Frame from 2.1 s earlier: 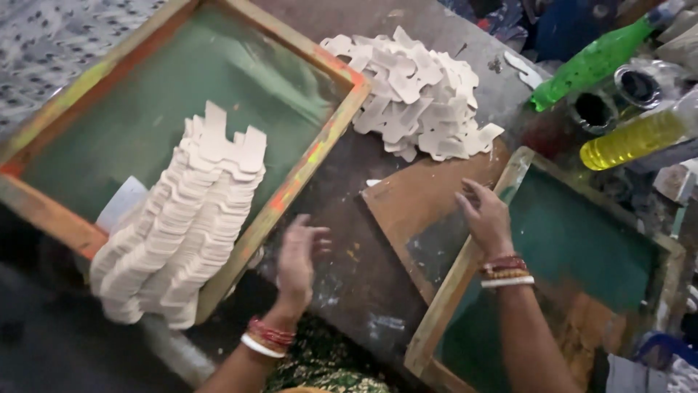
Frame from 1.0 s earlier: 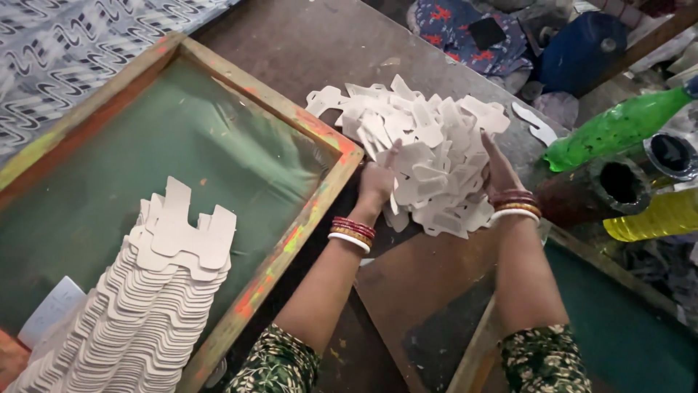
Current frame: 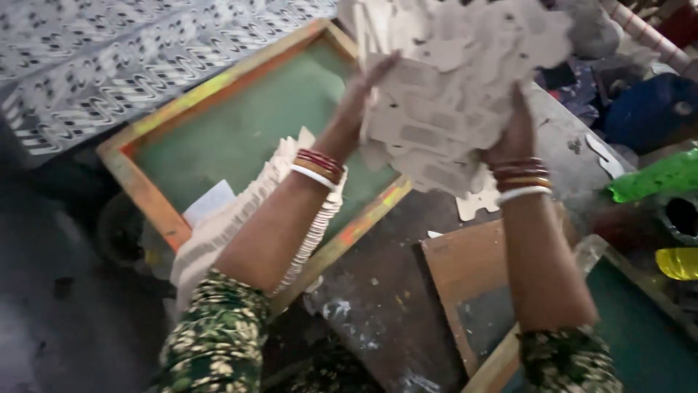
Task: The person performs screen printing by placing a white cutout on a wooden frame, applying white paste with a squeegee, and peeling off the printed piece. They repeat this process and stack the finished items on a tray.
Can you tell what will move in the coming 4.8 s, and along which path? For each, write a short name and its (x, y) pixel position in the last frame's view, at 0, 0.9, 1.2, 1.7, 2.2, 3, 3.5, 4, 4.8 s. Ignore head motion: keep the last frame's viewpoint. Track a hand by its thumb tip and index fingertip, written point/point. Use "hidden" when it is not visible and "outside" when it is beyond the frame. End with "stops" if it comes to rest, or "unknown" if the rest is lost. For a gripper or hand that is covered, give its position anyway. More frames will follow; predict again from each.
loose heap of white cutouts: (453, 82) (315, 107) stops
H-shaped white cutout: (432, 102) (432, 102) (437, 112) (456, 122) (478, 46) hidden hidden hidden hidden
H-shaped white cutout: hidden (476, 150) (476, 150) (476, 150) (476, 150) (468, 161) (465, 150) (480, 77) hidden
H-shaped white cutout: hidden (506, 152) (506, 152) (523, 165) (539, 136) hidden hidden hidden hidden
H-shaped white cutout: (478, 201) (478, 201) (475, 203) (516, 174) (535, 144) hidden hidden hidden hidden
left hand: (393, 60)/(414, 62) (419, 137)/(412, 131) (442, 113)/(438, 111) (440, 111)/(432, 112) (441, 50)/(439, 43) (168, 134)/(162, 128) (265, 21)/(256, 11) unknown
right hand: (517, 80)/(481, 74) (504, 184)/(506, 188) (485, 205)/(492, 202) (537, 158)/(535, 161) (567, 134)/(560, 134) (476, 173)/(486, 172) (472, 162)/(486, 166) (499, 91)/(510, 94) (320, 211)/(321, 204)

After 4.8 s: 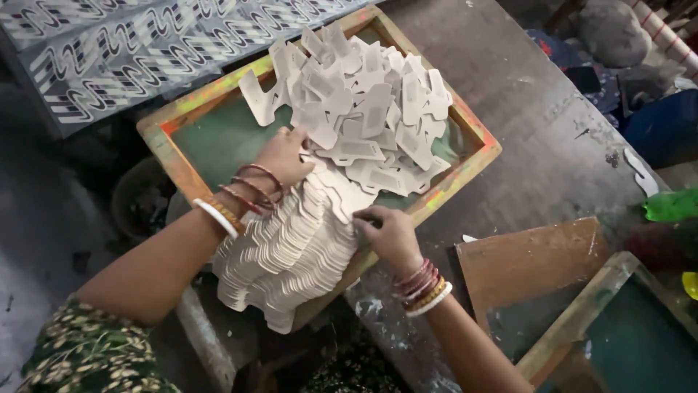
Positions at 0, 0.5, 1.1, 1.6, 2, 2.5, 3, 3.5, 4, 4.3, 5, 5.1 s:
fanned stack of H-shaped white cutouts: (292, 242) (291, 247) (291, 247) (282, 235) (254, 177) (252, 191) (478, 1) stops
wooden screen tray with orange and yellow stains: (318, 153) (318, 153) (318, 153) (318, 153) (318, 153) (318, 153) (318, 153) (361, 153) (462, 36) (466, 43) (476, 35) (488, 38)
left hand: (313, 161)/(305, 143) (317, 192)/(330, 193) (260, 257)/(225, 222) (298, 259)/(242, 217) (227, 161)/(214, 105) (312, 208)/(306, 159) (212, 225)/(221, 214) (267, 220)/(241, 176) (396, 68)/(377, 42) (416, 64)/(390, 46) (395, 76)/(398, 73) (358, 48)/(355, 18)
right hand: (358, 220)/(358, 212) (382, 171)/(376, 162) (328, 208)/(338, 198) (327, 217)/(334, 189) (264, 214)/(306, 178) (320, 247)/(327, 226) (427, 224)/(417, 222) (430, 207)/(422, 200) (526, 102)/(518, 97) (534, 98)/(524, 99) (501, 118)/(490, 116) (492, 134)/(481, 129)

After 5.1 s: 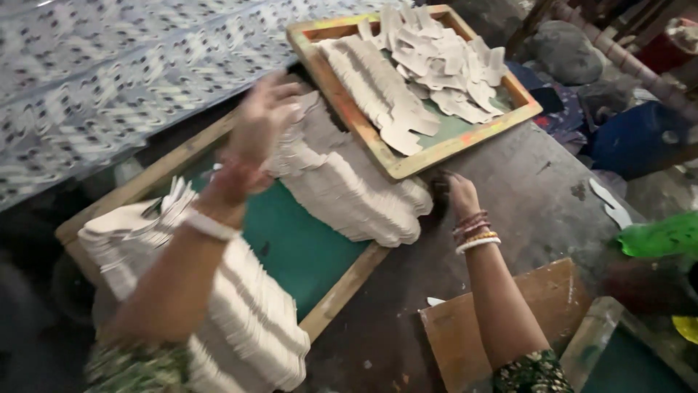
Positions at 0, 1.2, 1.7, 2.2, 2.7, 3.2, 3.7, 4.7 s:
large wooden tray with dark green mesh: (245, 235) (251, 249) (256, 221) stops
thick bundle of white cutouts: (300, 136) (300, 136) (300, 136) (300, 136) (300, 136) (289, 125) (294, 123) outside
left hand: (292, 108)/(288, 78) (116, 335)/(131, 333) (137, 314)/(155, 310) (104, 315)/(102, 308) (297, 158)/(284, 114) (296, 159)/(297, 112) (284, 140)/(285, 113) (423, 344)/(462, 376)
right hand: (447, 174)/(437, 168) (399, 204)/(397, 205) (417, 168)/(413, 188) (429, 226)/(421, 222) (369, 288)/(368, 303) (367, 290)/(370, 303) (364, 291)/(370, 305) (427, 371)/(424, 347)

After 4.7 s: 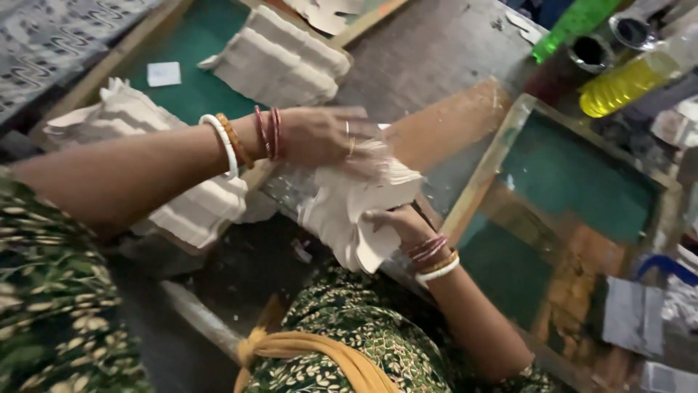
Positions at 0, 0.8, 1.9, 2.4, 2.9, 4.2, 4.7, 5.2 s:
thick bundle of white cutouts: (358, 207) (452, 182) (303, 174) outside (216, 12) stops
thick bundle of white cutouts: (104, 118) (104, 118) (104, 118) (104, 118) (104, 118) (342, 159) (450, 202) (444, 240)
left hand: (342, 177)/(375, 189) (402, 152)/(399, 135) (309, 191)/(270, 109) outside/(164, 0) (195, 25)/(179, 38) (311, 200)/(333, 195) (383, 207)/(420, 179) (431, 254)/(423, 195)
right hand: (368, 217)/(367, 203) (431, 187)/(448, 175) (316, 198)/(306, 175) (413, 142)/(410, 153) (440, 210)/(440, 208) (396, 159)/(364, 158) (453, 201)/(432, 190) (438, 250)/(434, 233)

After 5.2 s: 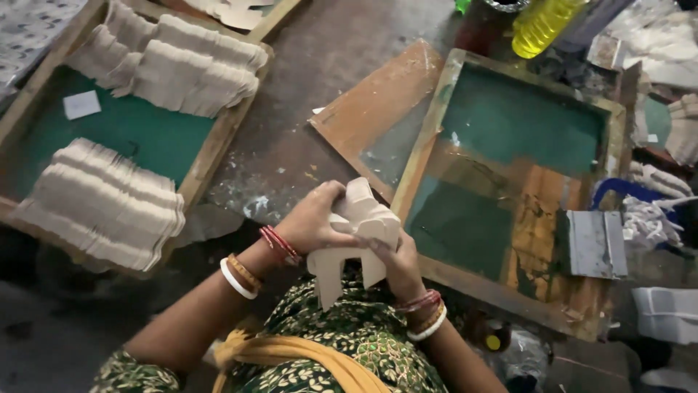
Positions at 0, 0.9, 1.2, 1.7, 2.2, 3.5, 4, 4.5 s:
thick bundle of white cutouts: (354, 235) (354, 161) (334, 136) stops
hinged green printing screen with brown tape: (510, 188) (510, 188) (510, 188) (510, 188) (510, 188) hidden (658, 220) (668, 229)
flat grey squeegee: (595, 243) (595, 243) (584, 250) (573, 258) (575, 255) hidden hidden hidden
left hand: (361, 248)/(346, 190) (388, 167)/(395, 115) (384, 238)/(361, 236) (379, 279)/(357, 262) (380, 277)/(356, 264) (402, 188)/(404, 169) (373, 173)/(372, 157) (373, 170)/(368, 155)
right hand: (372, 242)/(369, 225) (632, 282)/(643, 280) (596, 263)/(624, 257) (583, 266)/(619, 274) (582, 246)/(619, 239) unknown

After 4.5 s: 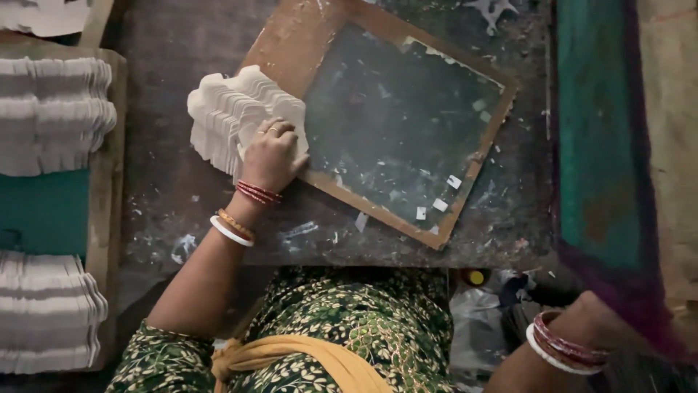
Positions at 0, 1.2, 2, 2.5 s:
hinged green printing screen with brown tape: (627, 153) (632, 178) (451, 127) (441, 125)
flat grey squeegee: hidden hidden (421, 158) (397, 211)
left hand: (306, 154)/(294, 140) (429, 215)/(442, 196) (350, 263)/(323, 253) (345, 269)/(318, 256)
right hand: (656, 256)/(692, 254) (663, 256)/outside (439, 166)/(433, 154) (403, 223)/(392, 212)

